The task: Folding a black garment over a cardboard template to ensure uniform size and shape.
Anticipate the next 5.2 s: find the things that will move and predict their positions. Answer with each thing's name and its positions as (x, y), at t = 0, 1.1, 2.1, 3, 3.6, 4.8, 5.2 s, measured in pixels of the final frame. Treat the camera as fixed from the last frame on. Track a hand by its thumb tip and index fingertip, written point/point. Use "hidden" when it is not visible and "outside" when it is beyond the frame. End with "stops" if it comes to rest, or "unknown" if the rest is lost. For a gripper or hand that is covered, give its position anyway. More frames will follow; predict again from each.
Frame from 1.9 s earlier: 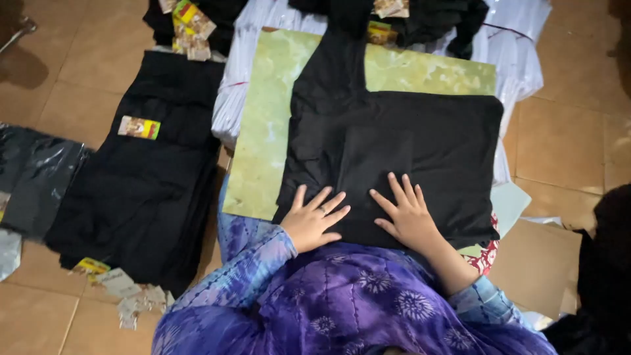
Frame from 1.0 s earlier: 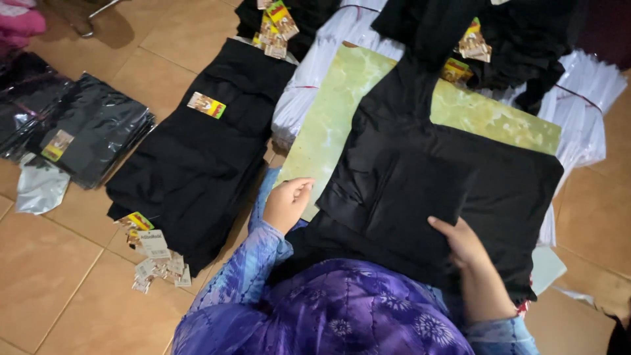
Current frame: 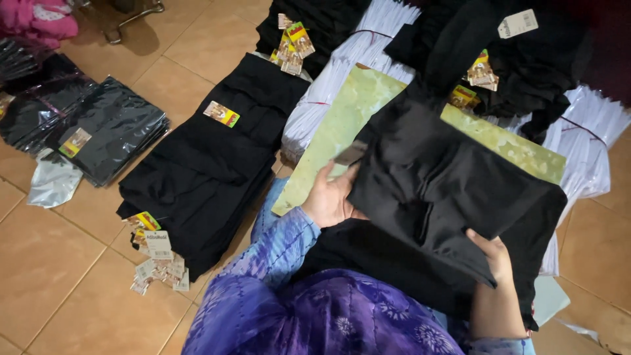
folded black shirt: (444, 182) (259, 40) (260, 89) (257, 96) stops
black long-sleeved shirt: (434, 266) (434, 266) (434, 266) (434, 266) (434, 266) (436, 224) (442, 228)
left hand: (332, 161)/(376, 162) (219, 74)/(219, 66) (209, 102)/(219, 98) (183, 157)/(162, 145) (312, 191)/(316, 187) (348, 168)/(353, 172) (327, 163)/(312, 140)
right hand: (475, 234)/(471, 220) (470, 208)/(438, 197) (466, 205)/(431, 198) (456, 208)/(423, 199) (480, 249)/(493, 230) (489, 252)/(500, 233) (486, 254)/(497, 233)

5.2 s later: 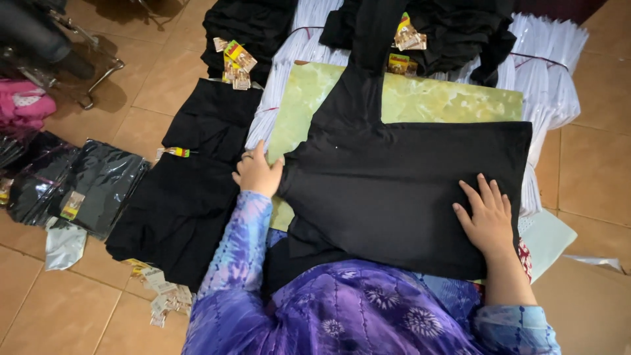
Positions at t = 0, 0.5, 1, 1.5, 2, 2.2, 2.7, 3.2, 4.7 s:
black long-sleeved shirt: (404, 192) (407, 194) (406, 192) (399, 168) (406, 163) stops
left hand: (281, 159)/(263, 142) (304, 206)/(292, 186) (344, 153)/(336, 137) (350, 117)/(335, 90) (360, 213)/(357, 176) (338, 227)/(338, 194) (305, 167)/(295, 169) (285, 155)/(283, 155) (322, 180)/(312, 151)
right hand: (456, 206)/(463, 183) (454, 214)/(464, 188) (480, 156)/(478, 137) (473, 132)/(489, 112) (444, 210)/(461, 177) (450, 230)/(462, 196) (446, 234)/(460, 200) (445, 234)/(459, 201) (363, 136)/(361, 132)

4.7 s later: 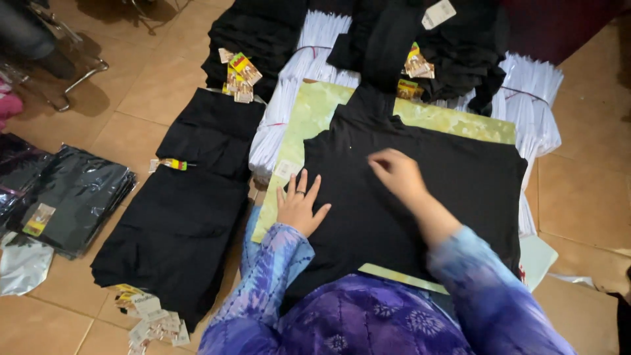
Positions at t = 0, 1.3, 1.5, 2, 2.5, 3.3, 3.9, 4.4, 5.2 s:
black long-sleeved shirt: (414, 197) (414, 197) (414, 197) (414, 197) (414, 197) (402, 200) (411, 198) (415, 193) (409, 196)
brown cardboard template: (572, 320) (572, 320) (588, 331) (574, 321) (491, 262) (382, 185) (388, 183) stops
left hand: (329, 207)/(318, 178) (326, 209)/(318, 179) (325, 207)/(318, 178) (317, 198)/(307, 170) (294, 187)/(273, 185) (303, 179)/(304, 165) (318, 215)/(316, 195) (322, 217)/(322, 214) (313, 228)/(300, 226)
right hand: (371, 165)/(369, 161) (545, 292)/(569, 305) (535, 287)/(577, 307) (588, 342)/(610, 347) unknown

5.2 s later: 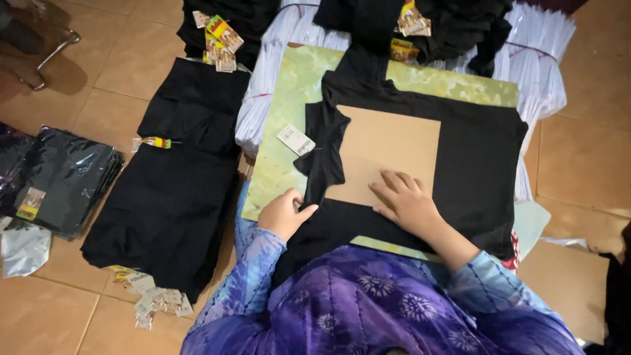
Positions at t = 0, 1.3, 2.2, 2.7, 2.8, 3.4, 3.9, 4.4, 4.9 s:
black long-sleeved shirt: (414, 173) (419, 185) (406, 209) (410, 205) (406, 207) (407, 209) (404, 210) (409, 208) (409, 206)
left hand: (314, 210)/(301, 208) (309, 254)/(301, 250) (314, 131)/(316, 141) (356, 206)/(362, 175) (356, 207)/(363, 176) stops
right hand: (375, 209)/(374, 184) (347, 240)/(356, 212) (505, 233)/(505, 221) (509, 229)/(507, 218) (517, 223)/(513, 217) (545, 220)/(546, 221) (512, 226)/(519, 229) (546, 213)/(545, 213) (520, 207)/(530, 206)

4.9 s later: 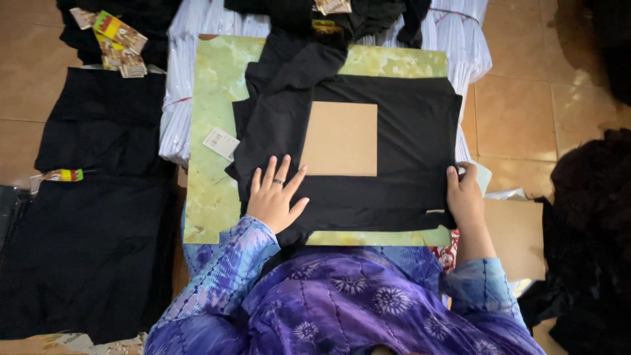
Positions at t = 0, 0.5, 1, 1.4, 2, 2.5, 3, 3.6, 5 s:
black long-sleeved shirt: (355, 185) (345, 179) (331, 174) (332, 173) (338, 163) (350, 146) (352, 144) (359, 137) (361, 139)
left hand: (305, 200)/(306, 167) (267, 166)/(267, 126) (268, 162)/(246, 110) (261, 154)/(251, 120) (251, 150)/(246, 145) (257, 159)/(264, 156) (273, 152)/(276, 144) (277, 97)/(271, 104) (262, 64)/(259, 71)
right hand: (453, 168)/(462, 165) (334, 129)/(326, 124) (312, 42)/(316, 38) outside (465, 27)/(458, 18) (445, 157)/(429, 156) (379, 111)/(373, 107) (367, 98)/(369, 99) (365, 104)/(363, 102)

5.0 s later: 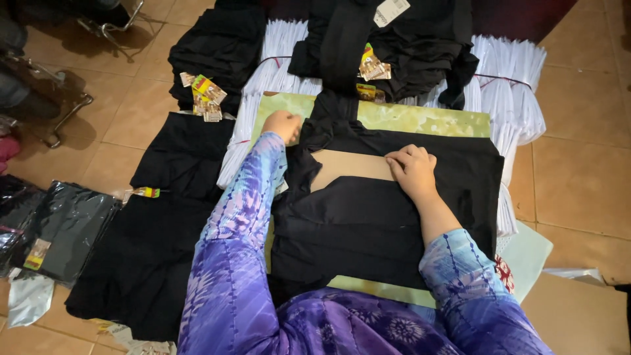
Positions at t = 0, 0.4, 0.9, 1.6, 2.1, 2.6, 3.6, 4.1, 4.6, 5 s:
black long-sleeved shirt: (385, 192) (385, 192) (385, 192) (386, 195) (372, 192) (374, 191) (342, 195) (358, 202) (374, 195) (384, 196)
left hand: (300, 120)/(298, 125) (324, 133)/(309, 130) (336, 131)/(319, 129) (307, 158)/(306, 149) (292, 197)/(293, 188) (291, 196)/(293, 189) (296, 204)/(298, 183) (283, 204)/(292, 199) (306, 174)/(312, 162) (348, 204)/(348, 168)
right hand: (389, 160)/(388, 158) (389, 160)/(386, 159) (389, 159)/(386, 159) (386, 169)/(388, 140) (413, 172)/(405, 155) (493, 197)/(488, 184) (381, 174)/(402, 147) (427, 309)/(419, 302) (453, 178)/(461, 168) (468, 190)/(472, 176)

